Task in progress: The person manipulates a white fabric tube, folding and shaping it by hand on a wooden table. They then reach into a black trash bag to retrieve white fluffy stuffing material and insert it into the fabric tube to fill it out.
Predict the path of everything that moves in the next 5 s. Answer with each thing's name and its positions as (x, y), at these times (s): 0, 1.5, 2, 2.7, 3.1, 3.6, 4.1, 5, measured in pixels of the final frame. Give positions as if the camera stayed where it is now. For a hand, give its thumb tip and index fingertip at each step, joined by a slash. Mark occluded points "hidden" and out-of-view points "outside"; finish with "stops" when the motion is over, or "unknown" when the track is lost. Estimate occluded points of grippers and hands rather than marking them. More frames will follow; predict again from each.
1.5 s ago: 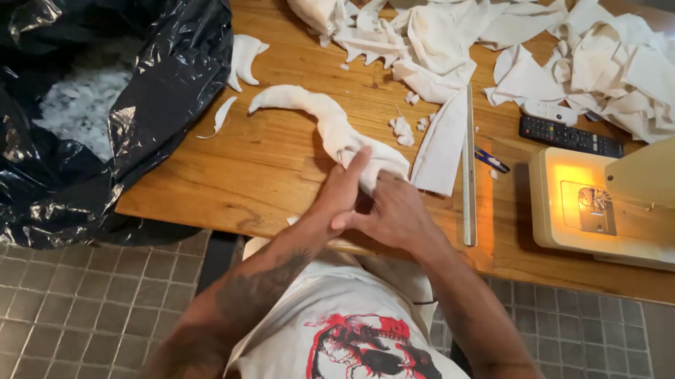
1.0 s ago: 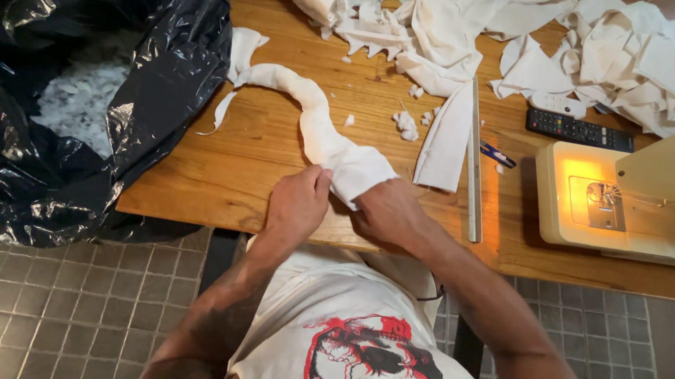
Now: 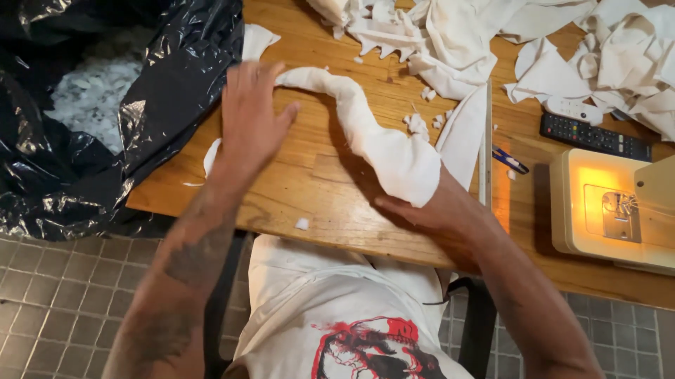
white horn-shaped fabric tube: (361, 126) (380, 115) (400, 135) (400, 125) (401, 128) (404, 130) (403, 127) (407, 133)
left hand: (299, 105)/(283, 66) (310, 91)/(308, 67) (315, 95)/(313, 84) (333, 151)/(325, 130) (334, 136)/(317, 140) (338, 143)/(320, 139) (326, 130)/(322, 119) (322, 132)/(316, 111)
right hand: (379, 201)/(378, 148) (317, 95)/(311, 61) (324, 101)/(333, 91) (332, 144)/(342, 136) (326, 146)/(316, 121) (331, 144)/(336, 129) (326, 137)/(323, 115) (330, 127)/(335, 123)

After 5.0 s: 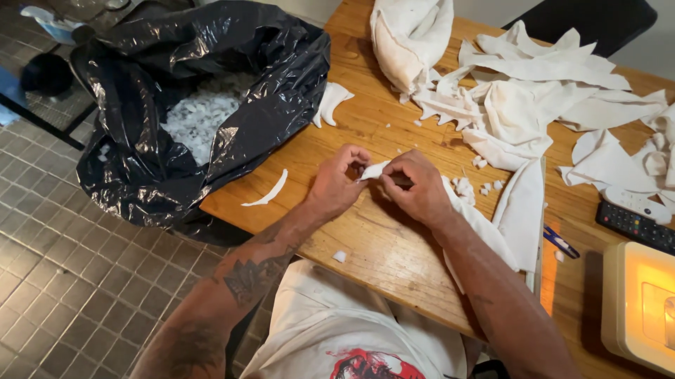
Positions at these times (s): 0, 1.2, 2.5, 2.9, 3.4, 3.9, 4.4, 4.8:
left hand: (372, 179)/(371, 160) (366, 178)/(371, 168) (369, 177)/(365, 166) (377, 182)/(376, 169) (379, 175)/(380, 162) (376, 174)/(377, 170) stops
right hand: (380, 176)/(385, 173) (381, 183)/(385, 178) (379, 187)/(384, 187) (394, 171)/(398, 172) (382, 178)/(388, 170) (381, 182)/(386, 178) (387, 172)/(389, 168) (381, 184)/(384, 180)

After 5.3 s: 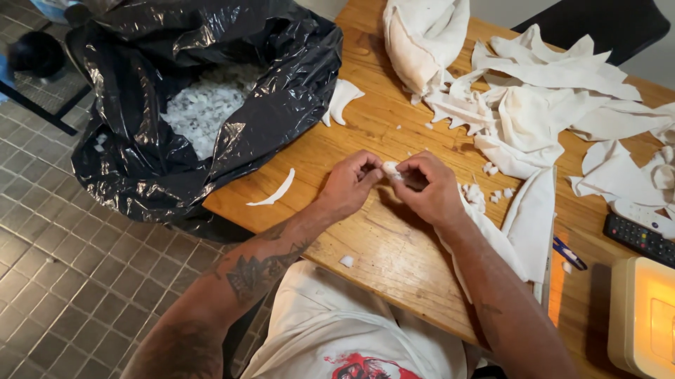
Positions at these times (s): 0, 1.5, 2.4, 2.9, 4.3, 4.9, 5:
right hand: (392, 180)/(398, 168) (388, 186)/(395, 186) (397, 175)/(403, 174) (395, 176)/(398, 175) (389, 179)/(391, 170) (391, 173)/(392, 175) (388, 179)/(391, 178)

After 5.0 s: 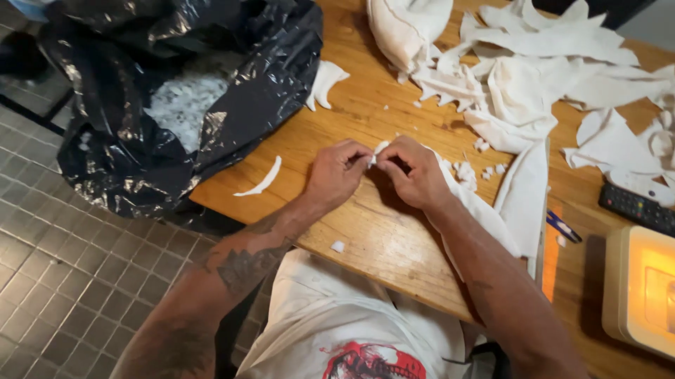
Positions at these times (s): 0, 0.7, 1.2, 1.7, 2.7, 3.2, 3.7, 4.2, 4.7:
white horn-shaped fabric tube: (451, 182) (451, 182) (452, 183) (448, 182) (456, 187) (454, 187) (446, 182) (462, 191) (463, 192)

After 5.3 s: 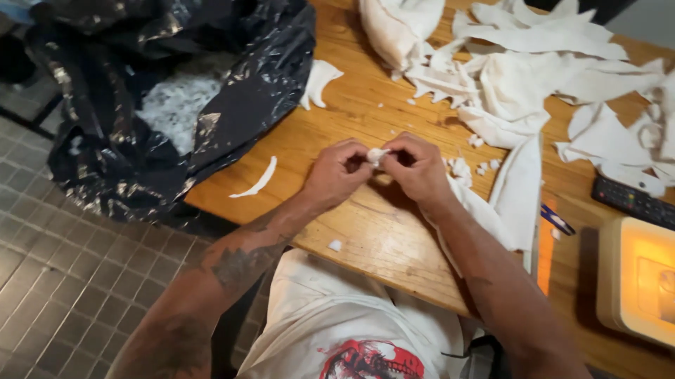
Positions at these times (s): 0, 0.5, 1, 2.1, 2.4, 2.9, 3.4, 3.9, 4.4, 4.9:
white horn-shaped fabric tube: (458, 187) (457, 190) (458, 192) (457, 190) (457, 190) (457, 190) (454, 190) (454, 186) (446, 170) (448, 184)
left hand: (374, 165)/(375, 158) (370, 163)/(369, 159) (371, 166)/(370, 158) (377, 165)/(377, 160) (374, 165)/(376, 161) (370, 157)/(371, 155) (370, 161)/(370, 161) (357, 150)/(361, 149) (382, 160)/(368, 131) (387, 143)/(386, 129)
right hand: (381, 156)/(382, 154) (377, 162)/(379, 158) (377, 160)/(379, 158) (379, 160)/(381, 160) (380, 160)/(379, 158) (379, 161)/(379, 159) (376, 161)/(378, 162) (378, 157)/(381, 149) (373, 154)/(380, 153) (466, 131)/(460, 123)

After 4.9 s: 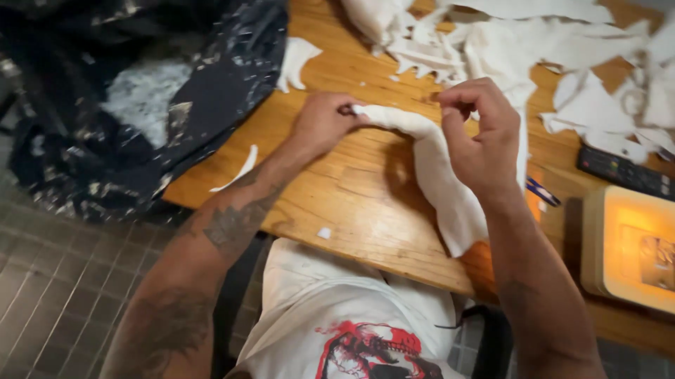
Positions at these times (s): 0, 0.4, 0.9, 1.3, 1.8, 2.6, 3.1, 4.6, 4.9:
white horn-shaped fabric tube: (432, 160) (413, 161) (395, 157) (386, 120) (384, 124) (389, 123) (391, 127) (413, 113) (411, 118)
small clump of white stuffing: (447, 147) (447, 147) (447, 147) (447, 147) (436, 138) (439, 132) (456, 144) hidden hidden
left hand: (369, 122)/(367, 106) (374, 141)/(396, 96) (369, 123)/(380, 104) (431, 187)/(432, 167) (418, 210)/(407, 206) (400, 196)/(400, 197) (395, 200)/(406, 191) (441, 170)/(465, 137) (435, 176)/(459, 163)
right hand: (448, 105)/(442, 98) (406, 201)/(429, 162) (464, 224)/(468, 212) (466, 215)/(477, 203) (420, 142)/(449, 102) (439, 145)/(453, 132) (454, 150)/(452, 143) (498, 219)/(495, 184) (542, 249)/(545, 256)

